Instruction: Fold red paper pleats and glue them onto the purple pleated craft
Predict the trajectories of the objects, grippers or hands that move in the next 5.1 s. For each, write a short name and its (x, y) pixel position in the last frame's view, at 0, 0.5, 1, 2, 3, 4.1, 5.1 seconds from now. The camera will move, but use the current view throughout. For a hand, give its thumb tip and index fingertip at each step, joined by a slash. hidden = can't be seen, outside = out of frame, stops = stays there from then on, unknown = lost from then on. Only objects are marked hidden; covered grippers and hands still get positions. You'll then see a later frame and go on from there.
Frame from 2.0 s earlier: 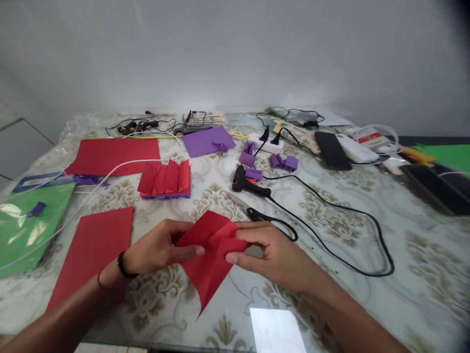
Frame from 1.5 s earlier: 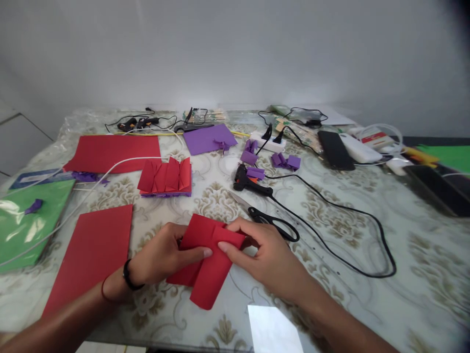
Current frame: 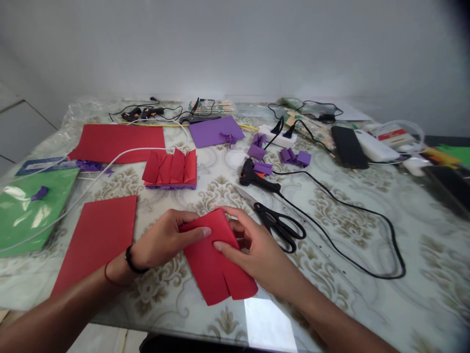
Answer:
creased red paper sheet: (217, 257) (213, 230) (214, 230) (221, 267) (225, 271) (228, 283) (223, 268)
left hand: (213, 228)/(204, 241) (200, 216)/(201, 213) (204, 218)/(203, 212) (211, 246)/(200, 241) (216, 249)/(198, 256) (217, 249)/(191, 258) (213, 237)/(186, 247)
right hand: (215, 240)/(213, 211) (229, 229)/(226, 204) (230, 226)/(221, 205) (217, 239)/(220, 248) (216, 235)/(223, 248) (217, 231)/(221, 246) (216, 232)/(229, 249)

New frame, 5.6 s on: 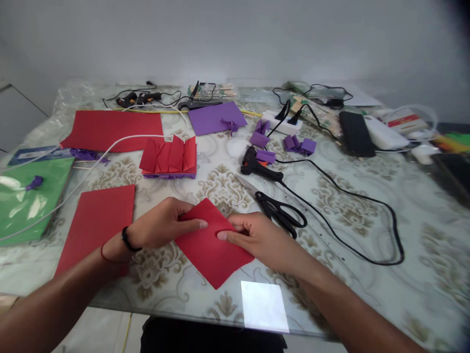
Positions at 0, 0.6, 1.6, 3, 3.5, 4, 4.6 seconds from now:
creased red paper sheet: (213, 243) (214, 239) (217, 245) (215, 243) (222, 260) (223, 255) (226, 264)
left hand: (209, 225)/(192, 234) (207, 219)/(184, 227) (210, 234)/(200, 236) (207, 229)/(198, 233) (212, 242)/(190, 242) (217, 234)/(195, 241) (216, 229)/(191, 238)
right hand: (214, 233)/(231, 245) (215, 229)/(231, 240) (218, 220)/(229, 238) (226, 219)/(225, 231) (221, 223)/(221, 233) (221, 217)/(224, 229) (221, 216)/(226, 228)

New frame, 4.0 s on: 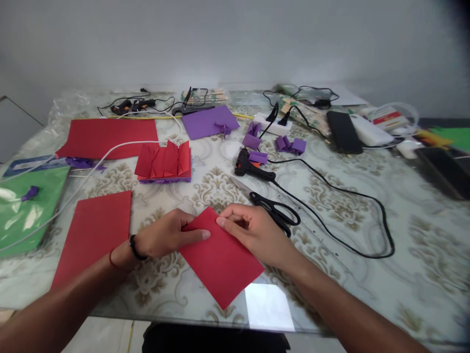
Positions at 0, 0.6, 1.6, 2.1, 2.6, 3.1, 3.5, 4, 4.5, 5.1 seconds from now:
creased red paper sheet: (220, 257) (222, 265) (210, 247) (215, 249) stops
left hand: (213, 236)/(192, 244) (212, 231)/(187, 242) (195, 216)/(206, 202) (202, 249)/(220, 229) (212, 259)/(235, 241) (215, 262)/(236, 244) (216, 264)/(236, 244) stops
right hand: (216, 219)/(219, 230) (216, 219)/(221, 230) (218, 245)/(210, 239) (235, 281)/(218, 259) (250, 290)/(228, 270) (255, 277)/(236, 260) (258, 261)/(237, 241) (244, 242)/(223, 224) (276, 266)/(250, 252) (262, 255)/(239, 239)

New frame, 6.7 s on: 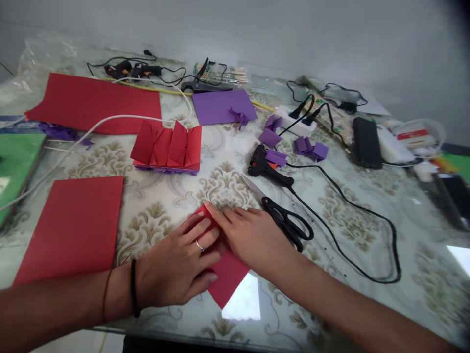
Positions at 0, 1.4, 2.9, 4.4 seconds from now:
creased red paper sheet: (220, 258) (222, 244) (231, 259) (218, 263)
left hand: (217, 277)/(216, 258) (206, 279)/(221, 244) (208, 235)/(219, 202) (203, 219)/(194, 233)
right hand: (227, 226)/(208, 205) (233, 254)/(227, 217) (248, 223)/(243, 228) (252, 235)/(249, 238)

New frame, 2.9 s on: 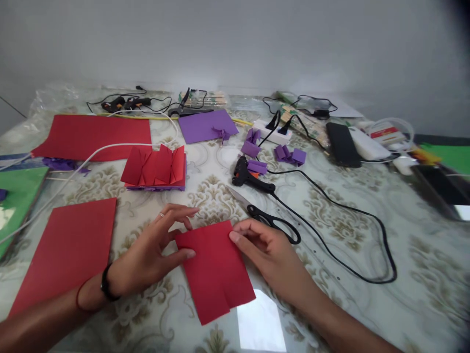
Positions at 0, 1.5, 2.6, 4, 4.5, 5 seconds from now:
creased red paper sheet: (215, 270) (203, 274) (218, 241) (200, 300) (200, 285) (202, 292)
left hand: (193, 248)/(200, 215) (187, 232)/(181, 247) (194, 228)/(194, 220) (202, 264)/(205, 271) (200, 251)/(200, 261) (199, 257)/(207, 262)
right hand: (230, 233)/(228, 239) (234, 244)/(232, 247) (240, 224)/(248, 238) (218, 264)/(216, 270) (234, 254)/(232, 259) (219, 257)/(218, 266)

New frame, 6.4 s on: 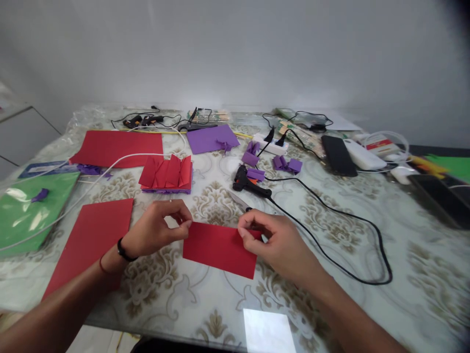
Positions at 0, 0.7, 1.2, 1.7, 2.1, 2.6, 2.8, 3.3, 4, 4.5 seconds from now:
creased red paper sheet: (220, 249) (213, 233) (220, 226) (221, 228) (219, 240) (216, 222) (217, 226) (226, 244) (205, 235) (224, 244)
left hand: (187, 222)/(187, 227) (203, 226)/(205, 209) (204, 230)/(214, 212) (200, 225)/(192, 192) (211, 239)/(211, 208) (191, 215)/(186, 226) (189, 215)/(190, 217) (178, 220)/(190, 225) (184, 210)/(181, 182) (221, 225)/(218, 215)
right hand: (243, 232)/(243, 237) (228, 229)/(224, 213) (231, 221)/(222, 215) (225, 229)/(223, 222) (222, 236)/(218, 241) (238, 220)/(233, 228) (242, 220)/(231, 218) (255, 233)/(246, 231) (254, 245)/(231, 222) (218, 234)/(213, 227)

